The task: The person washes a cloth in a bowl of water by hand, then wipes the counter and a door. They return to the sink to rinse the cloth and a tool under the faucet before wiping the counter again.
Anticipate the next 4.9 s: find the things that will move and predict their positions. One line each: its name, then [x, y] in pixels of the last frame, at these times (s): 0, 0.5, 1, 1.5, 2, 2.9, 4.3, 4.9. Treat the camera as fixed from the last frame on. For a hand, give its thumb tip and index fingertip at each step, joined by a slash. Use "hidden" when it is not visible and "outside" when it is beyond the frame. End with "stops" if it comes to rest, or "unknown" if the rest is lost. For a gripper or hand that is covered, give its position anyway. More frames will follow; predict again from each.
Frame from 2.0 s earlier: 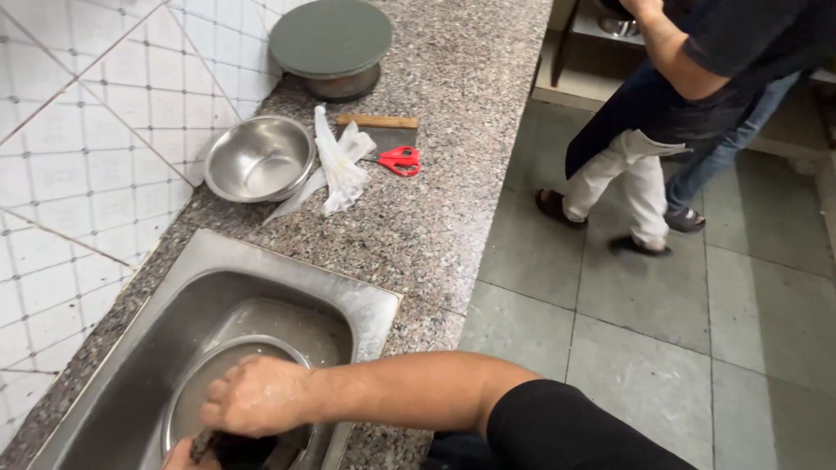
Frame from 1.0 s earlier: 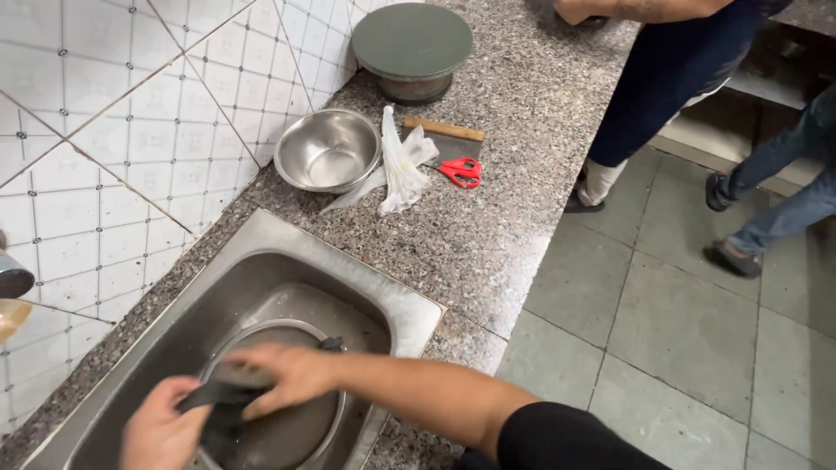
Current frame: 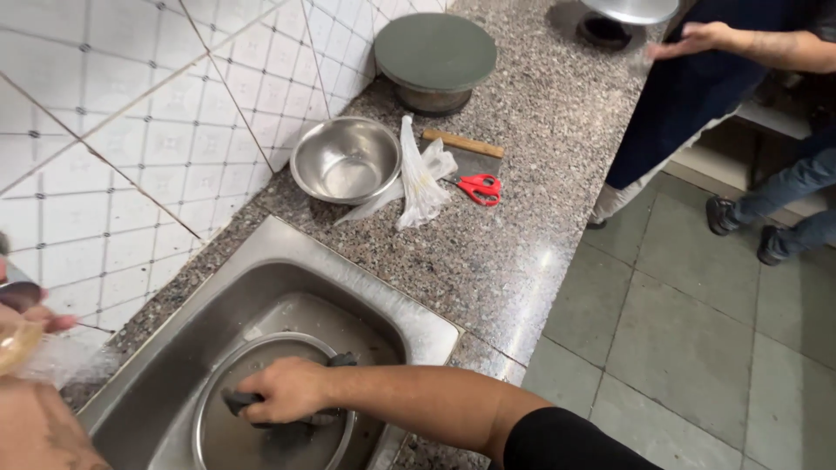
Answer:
dark striped cloth: [285, 410] [240, 407] [207, 353] [235, 406] [218, 430] [209, 396] [273, 437] [278, 430]
right hand: [243, 414]/[248, 403] [157, 414]/[173, 396] [159, 321]/[162, 312] [237, 386]/[226, 385] [207, 430]/[199, 414] [176, 377]/[165, 349] [290, 460]/[288, 445] [292, 445]/[284, 438]

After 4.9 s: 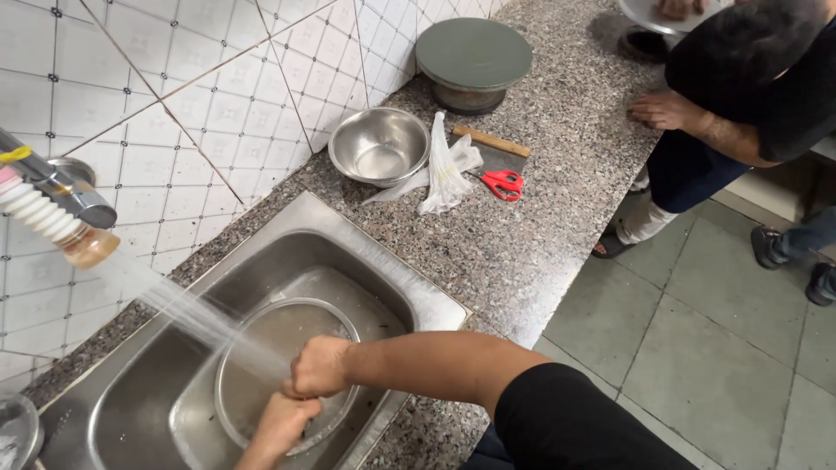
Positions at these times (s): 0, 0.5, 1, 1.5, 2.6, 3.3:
dark striped cloth: [295, 380] [299, 376] [247, 362] [230, 381] [251, 341] [248, 312]
left hand: [320, 407]/[315, 413] [289, 384]/[283, 374] [244, 359]/[252, 360] [173, 381]/[181, 385] [222, 314]/[216, 314] [218, 372]/[213, 365]
right hand: [307, 392]/[299, 385] [308, 399]/[311, 389] [246, 342]/[247, 332] [249, 305]/[263, 301] [238, 291]/[241, 280] [241, 176]/[219, 168]

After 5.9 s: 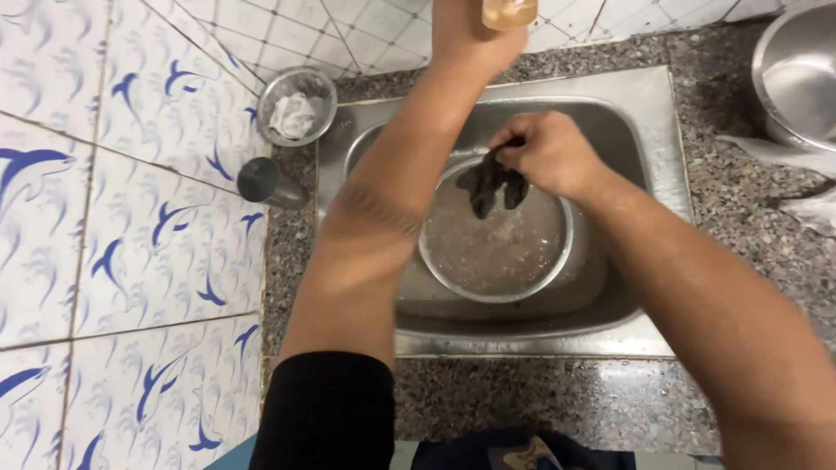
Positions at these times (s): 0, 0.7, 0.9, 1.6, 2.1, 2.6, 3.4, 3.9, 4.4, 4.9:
dark striped cloth: [494, 180] [549, 167] [544, 173] [501, 284] [502, 257] [476, 320] [539, 192] [792, 230] outside hidden
right hand: [503, 157]/[496, 145] [585, 101]/[580, 92] [597, 112]/[596, 103] [535, 255]/[514, 234] [496, 283]/[502, 261] [508, 291]/[506, 285] [503, 222]/[503, 215] [746, 279]/[750, 262] [676, 276]/[699, 256] [629, 305]/[671, 266]

